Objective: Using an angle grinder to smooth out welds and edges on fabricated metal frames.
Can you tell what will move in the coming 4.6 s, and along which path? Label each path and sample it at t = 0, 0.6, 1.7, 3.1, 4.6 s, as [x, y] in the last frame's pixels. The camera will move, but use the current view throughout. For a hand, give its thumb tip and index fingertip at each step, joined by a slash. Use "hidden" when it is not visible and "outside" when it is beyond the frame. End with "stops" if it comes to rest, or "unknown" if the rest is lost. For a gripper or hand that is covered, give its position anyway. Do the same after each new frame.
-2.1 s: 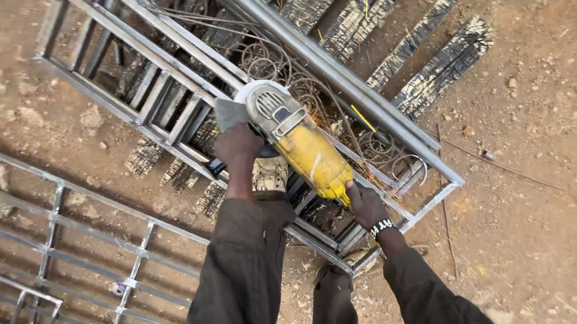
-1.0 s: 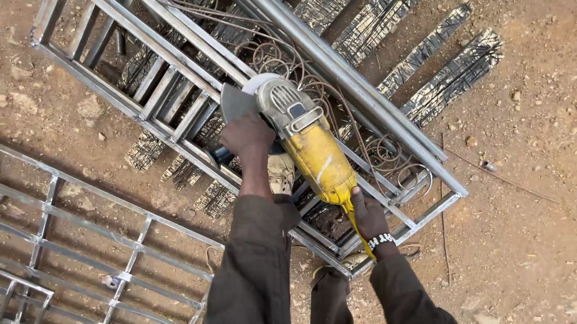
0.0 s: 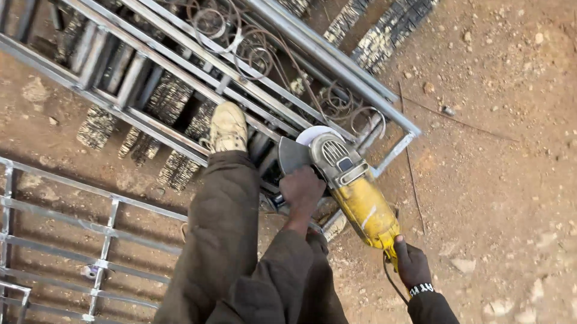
yellow angle grinder: [352, 187] [343, 197] [277, 107] [302, 208] [319, 192]
left hand: [316, 177]/[312, 184] [304, 198]/[301, 201] [235, 134]/[243, 140] [259, 207]/[263, 211] [278, 201]/[279, 203]
right hand: [398, 234]/[390, 257] [390, 237]/[388, 250] [343, 133]/[357, 153] [352, 239]/[354, 255] [375, 228]/[376, 237]

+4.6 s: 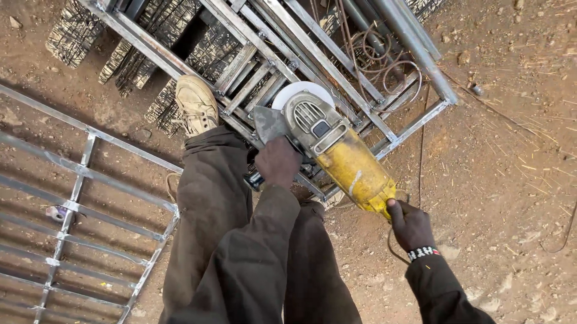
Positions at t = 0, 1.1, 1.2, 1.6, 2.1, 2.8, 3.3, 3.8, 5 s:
yellow angle grinder: [335, 151] [321, 150] [317, 156] [316, 153] [289, 126] [289, 120] [288, 122] [298, 124] [294, 114]
left hand: [288, 153]/[288, 157] [268, 146]/[275, 151] [265, 148]/[271, 154] [268, 156]/[270, 161] [238, 126]/[241, 132] [236, 121]/[239, 127] [233, 121]/[235, 129] [243, 123]/[247, 133] [236, 115]/[242, 125]
right hand: [390, 199]/[387, 209] [368, 201]/[363, 224] [363, 204]/[359, 226] [366, 203]/[360, 226] [346, 173]/[341, 197] [343, 172]/[337, 200] [342, 174]/[339, 198] [351, 172]/[350, 200] [350, 164]/[350, 188]

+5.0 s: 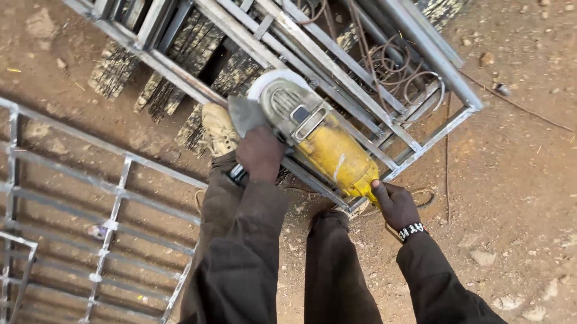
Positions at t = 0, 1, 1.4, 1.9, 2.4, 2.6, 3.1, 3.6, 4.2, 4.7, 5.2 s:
yellow angle grinder: [316, 135] [367, 184] [378, 231] [372, 265] [416, 241] [436, 230] [434, 228] [441, 226] [394, 245] [381, 175] [360, 175]
left hand: [261, 140]/[267, 150] [326, 159]/[328, 167] [358, 203]/[352, 213] [349, 245]/[344, 246] [395, 233]/[383, 236] [411, 233]/[400, 235] [408, 234]/[398, 236] [418, 230]/[405, 232] [378, 222]/[373, 224] [373, 131]/[367, 140] [358, 138]/[348, 143]
right hand: [374, 181]/[375, 203] [391, 246]/[374, 263] [395, 286]/[382, 299] [385, 315]/[366, 322] [459, 301]/[449, 309] [491, 293]/[486, 302] [500, 289]/[499, 302] [481, 286]/[475, 302] [391, 300]/[370, 312] [368, 238]/[339, 245] [343, 238]/[323, 242]

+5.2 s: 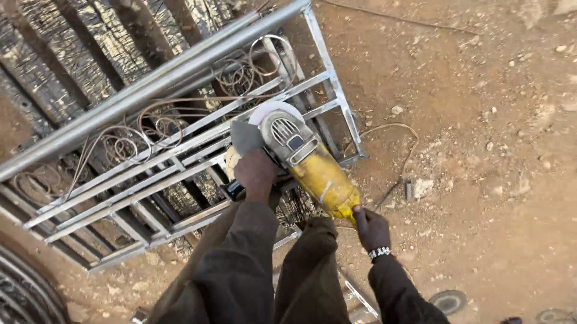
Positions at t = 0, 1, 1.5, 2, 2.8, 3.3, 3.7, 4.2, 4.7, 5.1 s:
yellow angle grinder: [308, 162] [359, 224] [366, 224] [365, 220] [370, 220] [365, 218] [360, 224] [360, 227] [359, 244] [393, 245]
left hand: [265, 159]/[267, 167] [338, 212]/[334, 213] [341, 209]/[340, 211] [339, 207]/[340, 210] [342, 207]/[344, 211] [335, 204]/[338, 208] [335, 207]/[337, 211] [337, 212]/[334, 215] [353, 247]/[344, 240] [441, 223]/[440, 216]
right hand: [356, 205]/[354, 218] [376, 273]/[366, 287] [381, 273]/[368, 287] [381, 271]/[368, 284] [390, 271]/[377, 286] [392, 266]/[381, 281] [377, 273]/[367, 287] [375, 268]/[361, 284] [379, 283]/[359, 302] [380, 273]/[358, 283]

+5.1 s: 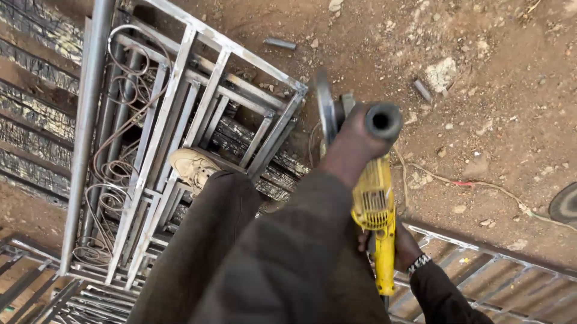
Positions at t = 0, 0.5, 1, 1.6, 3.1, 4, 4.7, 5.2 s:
yellow angle grinder: [370, 176] [359, 146] [351, 150] [343, 161] [293, 204] [290, 214] [302, 208] [300, 211]
left hand: [391, 119]/[392, 110] [395, 58]/[394, 55] [364, 53]/[366, 52] [279, 177]/[285, 172] [272, 248]/[282, 243] [254, 242]/[260, 239] [263, 242]/[268, 236] [265, 242]/[270, 237]
right hand: [390, 212]/[366, 235] [430, 181]/[413, 211] [417, 161]/[398, 195] [389, 200]/[376, 219] [358, 190]/[388, 190] [359, 222]/[381, 238] [370, 219]/[392, 228] [364, 215]/[385, 221]

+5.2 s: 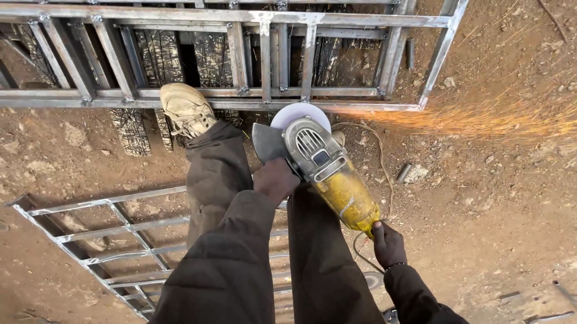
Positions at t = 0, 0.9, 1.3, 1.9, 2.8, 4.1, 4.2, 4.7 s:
yellow angle grinder: [333, 177] [340, 169] [337, 166] [317, 154] [315, 153] [305, 153] [308, 152] [318, 152]
left hand: [294, 176]/[287, 174] [300, 170]/[297, 173] [292, 172]/[293, 176] [277, 167]/[280, 179] [273, 166]/[277, 175] [263, 172]/[266, 177] [265, 173]/[268, 178] [270, 169]/[273, 181]
right hand: [378, 222]/[372, 235] [395, 210]/[393, 221] [399, 206]/[398, 218] [393, 182]/[400, 181] [397, 178]/[408, 179] [385, 178]/[389, 186] [388, 177]/[392, 187] [400, 173]/[403, 180]

